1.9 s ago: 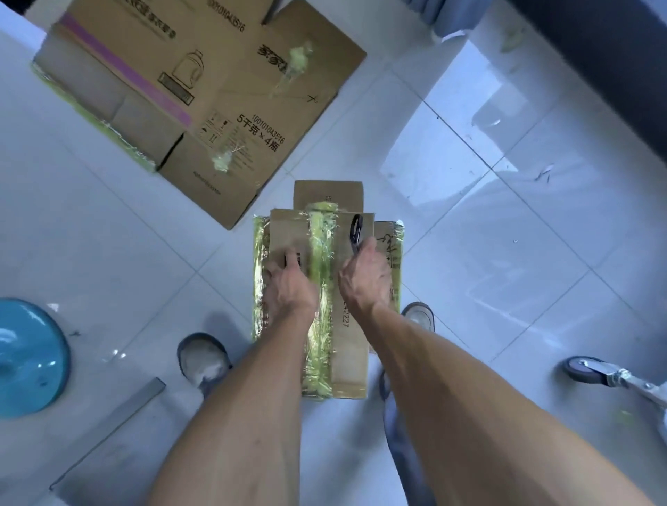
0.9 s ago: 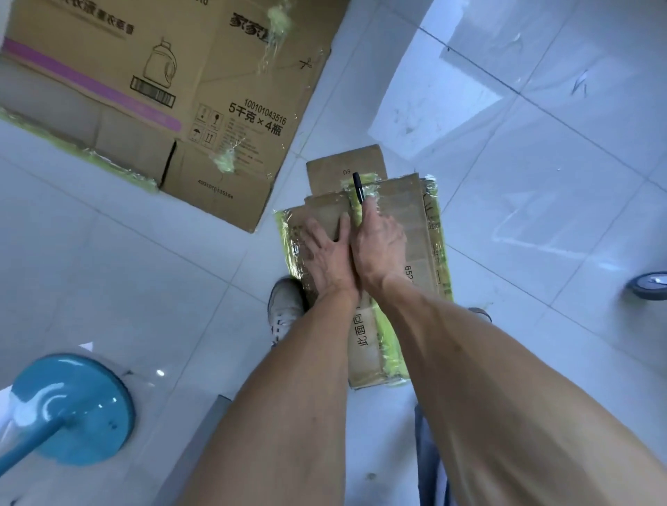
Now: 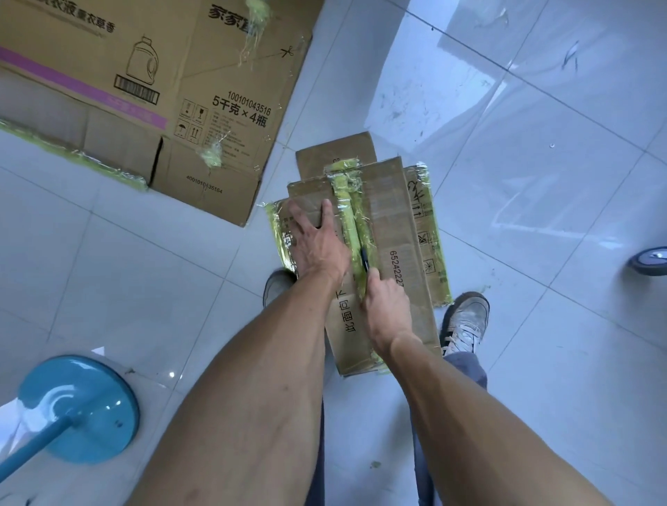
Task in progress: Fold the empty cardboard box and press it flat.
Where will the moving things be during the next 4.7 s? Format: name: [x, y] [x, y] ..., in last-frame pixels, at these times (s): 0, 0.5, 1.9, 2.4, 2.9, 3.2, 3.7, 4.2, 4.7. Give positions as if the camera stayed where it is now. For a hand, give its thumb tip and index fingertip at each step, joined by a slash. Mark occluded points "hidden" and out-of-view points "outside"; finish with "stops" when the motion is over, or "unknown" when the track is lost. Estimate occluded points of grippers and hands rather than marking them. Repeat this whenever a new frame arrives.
CLEAR cardboard box with yellow tape: [360, 256] [366, 260] [376, 277] [373, 267] [374, 263] [377, 272] [377, 286] [363, 288] [369, 288]
black-handled scissors: [366, 263] [380, 289] [444, 328] [398, 292] [400, 291] [411, 289] [413, 311] [407, 304] [423, 306]
left hand: [336, 247]/[323, 197] [348, 326]/[322, 324] [366, 303]/[333, 287] [375, 284]/[323, 278] [383, 284]/[321, 260] [375, 287]/[324, 261] [329, 301]/[305, 279] [318, 320]/[304, 313] [413, 335]/[415, 333]
right hand: [377, 283]/[372, 282] [396, 299]/[390, 309] [445, 354]/[442, 350] [411, 314]/[409, 311] [417, 315]/[413, 314] [425, 316]/[419, 316] [412, 344]/[412, 339] [414, 338]/[410, 328] [415, 338]/[418, 323]

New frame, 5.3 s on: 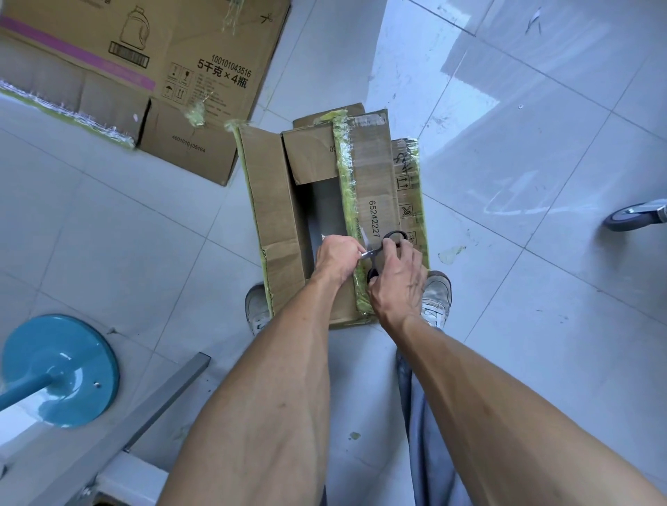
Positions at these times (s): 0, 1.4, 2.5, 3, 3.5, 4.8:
CLEAR cardboard box with yellow tape: [333, 217] [325, 214] [348, 159] [354, 162] [351, 164] [418, 179]
black-handled scissors: [375, 251] [413, 284] [473, 208] [452, 177] [441, 188] [390, 205]
left hand: [351, 260]/[369, 257] [341, 281]/[335, 277] [408, 177]/[396, 178] [402, 186]/[393, 156] [359, 161]/[354, 159] [327, 175]/[318, 140]
right hand: [381, 277]/[384, 249] [416, 300]/[422, 289] [468, 223]/[478, 218] [455, 199]/[459, 184] [434, 202]/[449, 199] [379, 216]/[394, 215]

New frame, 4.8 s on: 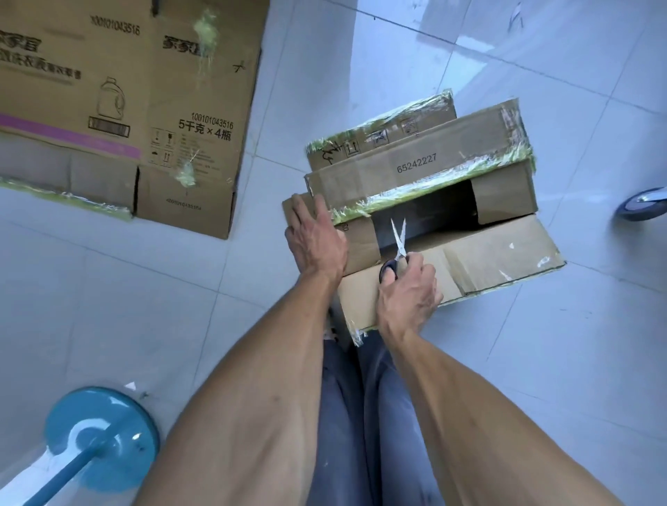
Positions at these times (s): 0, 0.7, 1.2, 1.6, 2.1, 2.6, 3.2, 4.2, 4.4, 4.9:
CLEAR cardboard box with yellow tape: [422, 214] [420, 219] [429, 224] [425, 217] [453, 242] stops
black-handled scissors: [399, 256] [445, 258] [431, 265] [445, 282] [525, 423] outside outside outside outside outside
left hand: [331, 234]/[316, 201] [383, 205]/[377, 171] [361, 158]/[364, 149] [372, 141]/[361, 148] [544, 361]/[549, 348] outside outside outside outside [613, 486]/[636, 476]
right hand: [391, 269]/[406, 266] [443, 268]/[460, 265] [426, 270]/[436, 276] [439, 292]/[450, 294] [528, 439]/[536, 444] outside outside outside outside outside

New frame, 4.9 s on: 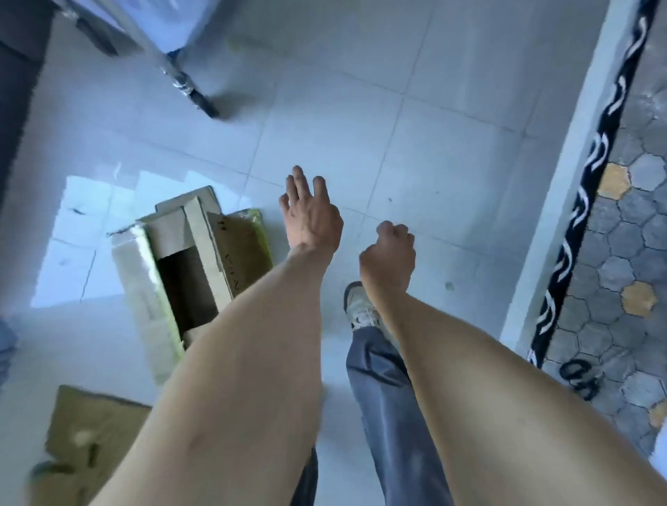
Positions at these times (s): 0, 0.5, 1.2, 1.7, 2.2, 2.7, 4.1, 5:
CLEAR cardboard box with yellow tape: [188, 276] [188, 276] [185, 289] [198, 301] [183, 299] [182, 300] [193, 302] [255, 313]
left hand: [318, 206]/[316, 183] [166, 306]/[167, 300] [196, 313]/[203, 311] [168, 345]/[147, 351] [167, 332]/[138, 325] [192, 351]/[195, 353] [169, 334]/[167, 330] [249, 362]/[248, 361]
right hand: [381, 255]/[382, 235] [206, 287]/[203, 280] [204, 313]/[206, 306] [217, 305]/[225, 295] [198, 297]/[201, 285] [181, 247]/[170, 213] [156, 266]/[155, 237] [242, 301]/[243, 304]

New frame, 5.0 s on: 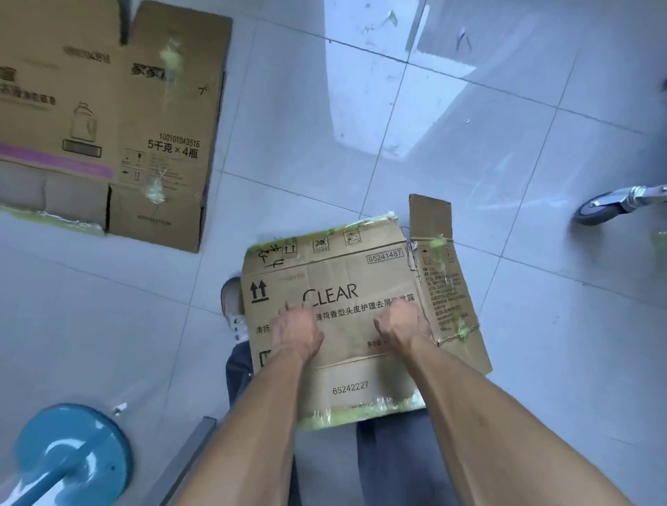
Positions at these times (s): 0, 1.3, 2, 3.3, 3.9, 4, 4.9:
CLEAR cardboard box with yellow tape: [360, 313] [352, 312] [369, 326] [378, 294] [360, 285] [349, 276] [47, 57]
left hand: [308, 323]/[305, 312] [245, 280]/[230, 299] [289, 321]/[282, 304] [340, 366]/[334, 367] [330, 351]/[320, 352] [321, 344]/[312, 344] [73, 171]/[62, 171]
right hand: [385, 318]/[386, 326] [366, 272]/[369, 247] [379, 324]/[386, 290] [419, 348]/[431, 358] [431, 328]/[440, 327] [431, 315]/[438, 305] [135, 68]/[143, 55]

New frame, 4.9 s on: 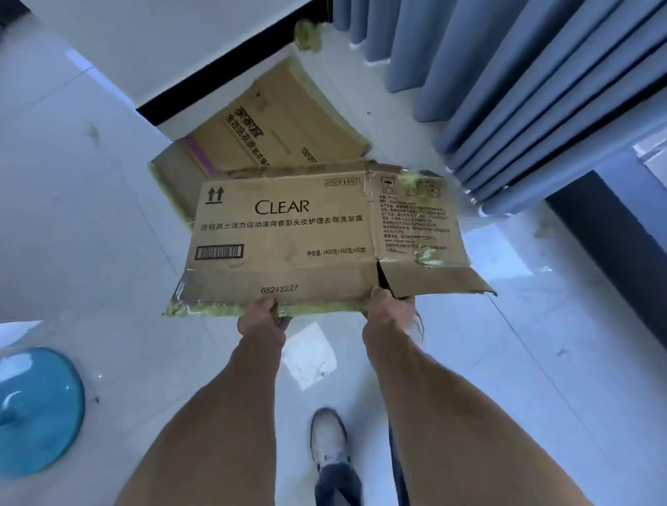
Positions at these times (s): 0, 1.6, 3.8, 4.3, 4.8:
CLEAR cardboard box with yellow tape: [328, 240] [277, 195] hidden hidden [310, 152]
large flattened carton with purple stripe: [261, 136] [261, 136] hidden hidden [263, 103]
left hand: [278, 299]/[275, 302] [206, 161]/[193, 156] unknown
right hand: [375, 293]/[383, 282] [293, 255]/[303, 275] unknown

